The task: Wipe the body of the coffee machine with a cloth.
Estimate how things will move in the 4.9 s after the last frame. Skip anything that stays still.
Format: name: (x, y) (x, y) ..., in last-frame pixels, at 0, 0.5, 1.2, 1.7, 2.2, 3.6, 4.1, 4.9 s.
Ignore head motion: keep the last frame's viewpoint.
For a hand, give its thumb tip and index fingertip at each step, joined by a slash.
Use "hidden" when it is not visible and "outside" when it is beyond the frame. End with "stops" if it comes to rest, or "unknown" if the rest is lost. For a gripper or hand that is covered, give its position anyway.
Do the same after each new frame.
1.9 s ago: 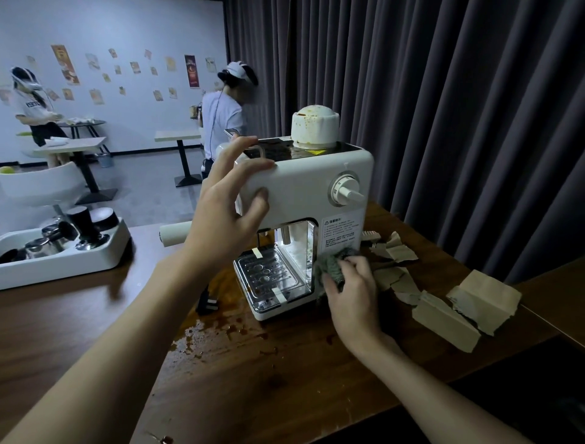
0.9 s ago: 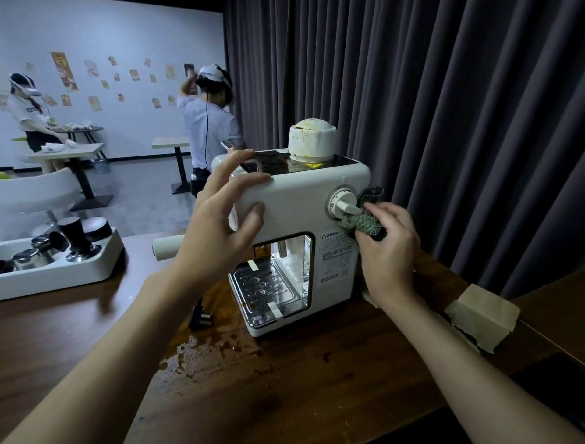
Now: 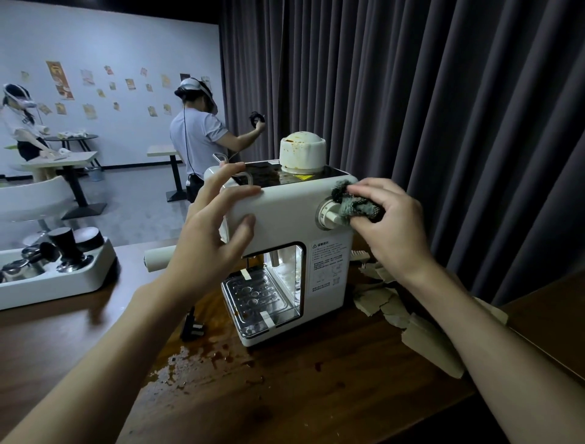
white coffee machine: (285, 243) (281, 243) (276, 244) (275, 242) (278, 243) (286, 245) (272, 251) (275, 252)
dark green cloth: (355, 204) (315, 225) (285, 221) (280, 214) (315, 241) (349, 241) (346, 251) (350, 218)
left hand: (252, 217)/(260, 194) (251, 218)/(261, 193) (231, 196)/(255, 194) (215, 187)/(252, 190) (260, 223)/(258, 194) (253, 225)/(240, 170) (262, 205)/(253, 186) (324, 239)/(289, 200)
right hand: (352, 213)/(350, 182) (329, 248)/(315, 218) (252, 235)/(295, 196) (275, 220)/(290, 197) (315, 245)/(324, 226) (340, 243)/(343, 215) (328, 254)/(341, 211) (344, 222)/(341, 176)

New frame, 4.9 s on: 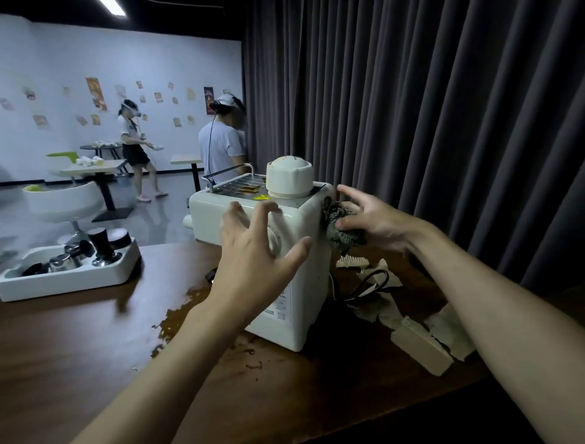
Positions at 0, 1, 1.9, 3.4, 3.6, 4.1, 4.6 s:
white coffee machine: (272, 252) (250, 279) (223, 279) stops
dark green cloth: (341, 225) (309, 266) (292, 224) (250, 267) (220, 283) (272, 281) (298, 285)
left hand: (309, 241)/(283, 208) (216, 258)/(191, 223) (207, 245)/(204, 226) (191, 240)/(204, 222) stops
right hand: (333, 228)/(335, 188) (306, 276)/(307, 225) (290, 230)/(296, 211) (243, 267)/(252, 264) (215, 281)/(222, 276) (265, 276)/(274, 276) (292, 281)/(299, 277)

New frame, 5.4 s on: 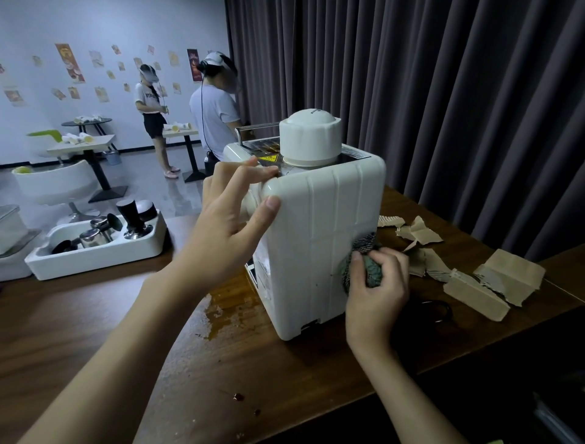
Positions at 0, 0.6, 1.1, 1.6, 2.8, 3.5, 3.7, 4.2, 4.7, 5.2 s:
dark green cloth: (364, 262) (361, 282) (329, 302) (301, 327) (337, 305) (353, 267) (342, 274) (343, 276) (338, 295) (320, 303)
right hand: (357, 255)/(364, 253) (355, 275)/(359, 273) (327, 299)/(333, 300) (294, 321)/(301, 324) (324, 297)/(344, 294) (337, 259)/(374, 251) (353, 267)/(366, 250) (322, 281)/(359, 257) (331, 295)/(352, 284) (298, 315)/(333, 286)

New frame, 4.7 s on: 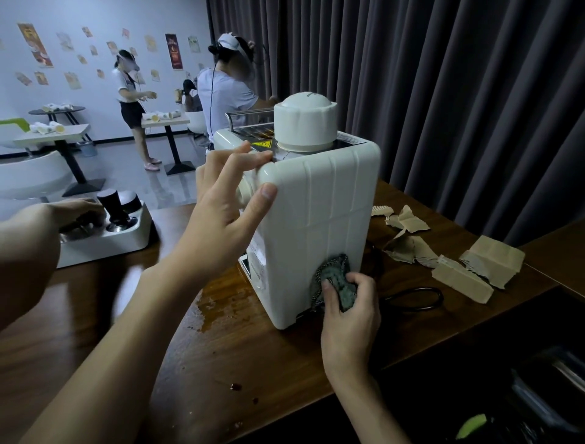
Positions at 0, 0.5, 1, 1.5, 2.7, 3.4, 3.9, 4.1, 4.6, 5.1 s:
white coffee machine: (299, 219) (301, 219) (302, 218) (302, 217) (305, 220) (307, 220) (310, 221) (310, 221) (311, 222) (296, 219)
dark green cloth: (334, 282) (316, 291) (343, 278) (357, 252) (366, 196) (298, 178) (288, 182) (352, 179) (389, 192) (380, 185)
left hand: (277, 184)/(280, 161) (275, 180)/(278, 158) (276, 179)/(277, 159) (276, 180)/(280, 158) (277, 182)/(280, 160) (250, 166)/(276, 159) (242, 162)/(280, 158) (254, 164)/(278, 162) (319, 175)/(284, 152) (293, 158)/(247, 136)
right hand: (326, 282)/(347, 272) (294, 304)/(328, 274) (326, 287)/(345, 270) (350, 250)/(363, 237) (366, 192)/(380, 178) (297, 194)/(298, 165) (289, 200)/(285, 169) (349, 185)/(351, 157) (377, 185)/(386, 169) (371, 178)/(376, 143)

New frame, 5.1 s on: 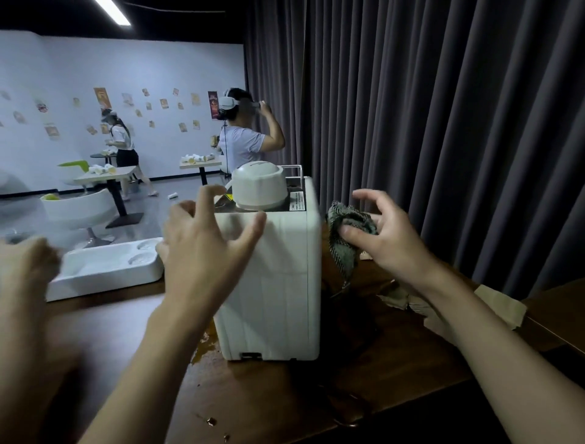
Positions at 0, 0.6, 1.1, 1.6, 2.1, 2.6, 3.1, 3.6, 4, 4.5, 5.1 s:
white coffee machine: (270, 264) (267, 258) (266, 260) (275, 268) (283, 273) (283, 272) (278, 272) (278, 272) (286, 269) (337, 256) (340, 258)
dark green cloth: (348, 235) (320, 184) (331, 191) (347, 201) (339, 221) (331, 221) (339, 227) (338, 226) (350, 226) (394, 217) (386, 225)
left hand: (264, 213)/(231, 194) (281, 181)/(235, 168) (255, 194)/(226, 169) (249, 196)/(220, 168) (246, 221)/(240, 218) (240, 220)/(236, 220) (234, 221)/(235, 219) (236, 221)/(237, 217) (247, 229)/(245, 216) (296, 217)/(296, 207) (281, 207)/(298, 203)
right hand: (339, 230)/(345, 199) (312, 183)/(302, 171) (324, 188)/(316, 173) (338, 195)/(333, 179) (336, 234)/(344, 205) (330, 224)/(331, 211) (334, 222)/(342, 211) (334, 239)/(338, 215) (342, 227)/(348, 203) (386, 222)/(393, 199) (386, 228)/(391, 207)

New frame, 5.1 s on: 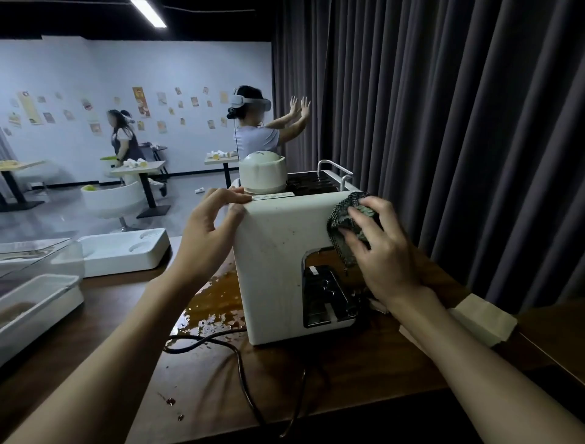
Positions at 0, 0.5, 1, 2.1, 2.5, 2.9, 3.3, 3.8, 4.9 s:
white coffee machine: (295, 255) (291, 254) (287, 253) (283, 252) (279, 252) (275, 251) stops
dark green cloth: (350, 224) (339, 234) (332, 233) (318, 225) (317, 219) (292, 229) (260, 242) (331, 234) (288, 263)
left hand: (239, 202)/(254, 199) (242, 202)/(253, 200) (242, 205)/(253, 201) (241, 205)/(254, 201) (231, 201)/(254, 201) (213, 194)/(250, 199) (219, 196)/(251, 197) (222, 198)/(248, 196) (224, 200)/(251, 198)
right hand: (350, 227)/(356, 206) (330, 229)/(341, 223) (326, 226)/(339, 215) (315, 217)/(325, 206) (319, 207)/(331, 201) (296, 224)/(302, 210) (243, 239)/(272, 224) (318, 234)/(340, 223) (292, 253)/(302, 247)

